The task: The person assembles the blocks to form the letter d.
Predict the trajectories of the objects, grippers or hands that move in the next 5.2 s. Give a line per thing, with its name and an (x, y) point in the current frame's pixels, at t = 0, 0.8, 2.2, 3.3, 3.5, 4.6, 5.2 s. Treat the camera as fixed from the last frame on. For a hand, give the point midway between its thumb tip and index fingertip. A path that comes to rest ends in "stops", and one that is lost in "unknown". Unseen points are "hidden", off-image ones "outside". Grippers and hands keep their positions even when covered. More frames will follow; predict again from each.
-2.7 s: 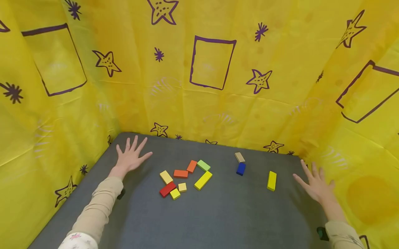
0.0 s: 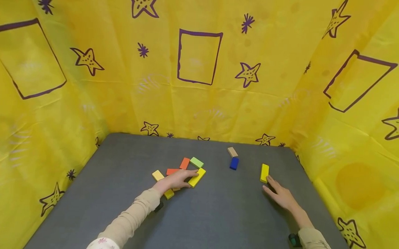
long yellow block: (198, 177) (200, 177) (203, 178) (222, 189) (224, 194) (227, 206) (226, 206)
left hand: (192, 183) (196, 180) (201, 179) (220, 192) (222, 196) (225, 209) (224, 209)

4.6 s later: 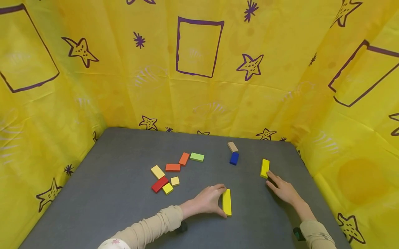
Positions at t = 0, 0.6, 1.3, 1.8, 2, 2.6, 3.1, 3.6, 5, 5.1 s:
right hand: (266, 179) (266, 179) (266, 179) (266, 179) (267, 179) (266, 179) (267, 172) stops

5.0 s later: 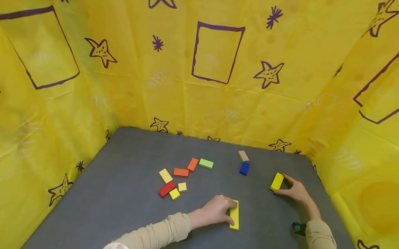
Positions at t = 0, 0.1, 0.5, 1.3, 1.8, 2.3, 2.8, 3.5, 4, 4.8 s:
yellow rectangular block: (277, 182) (276, 181) (272, 181) (258, 180) (246, 182) (239, 187) (236, 188) stops
right hand: (279, 184) (278, 184) (274, 183) (259, 182) (247, 184) (239, 189) (236, 189) stops

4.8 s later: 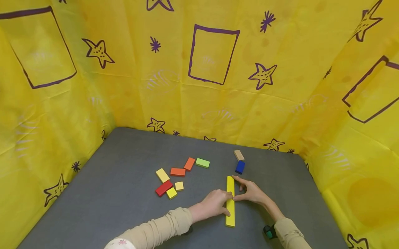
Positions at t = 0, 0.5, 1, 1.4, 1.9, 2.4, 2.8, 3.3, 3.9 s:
right hand: (231, 189) (232, 188) (231, 188) (231, 188) (235, 180) (244, 167) (243, 168) stops

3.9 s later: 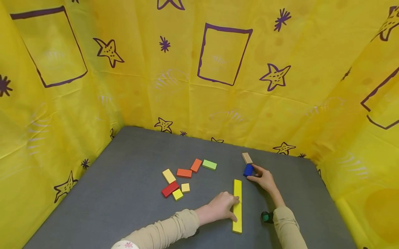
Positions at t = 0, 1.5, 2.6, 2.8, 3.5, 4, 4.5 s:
blue block: (248, 170) (247, 162) (239, 171) stops
right hand: (249, 171) (248, 163) (240, 172) (240, 173) stops

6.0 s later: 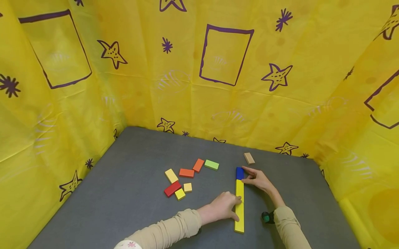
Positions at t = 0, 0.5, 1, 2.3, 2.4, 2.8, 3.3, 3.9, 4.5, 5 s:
right hand: (241, 175) (242, 176) (241, 175) (252, 167) (252, 169) (255, 165) (253, 164) (255, 165) (251, 160) (247, 159)

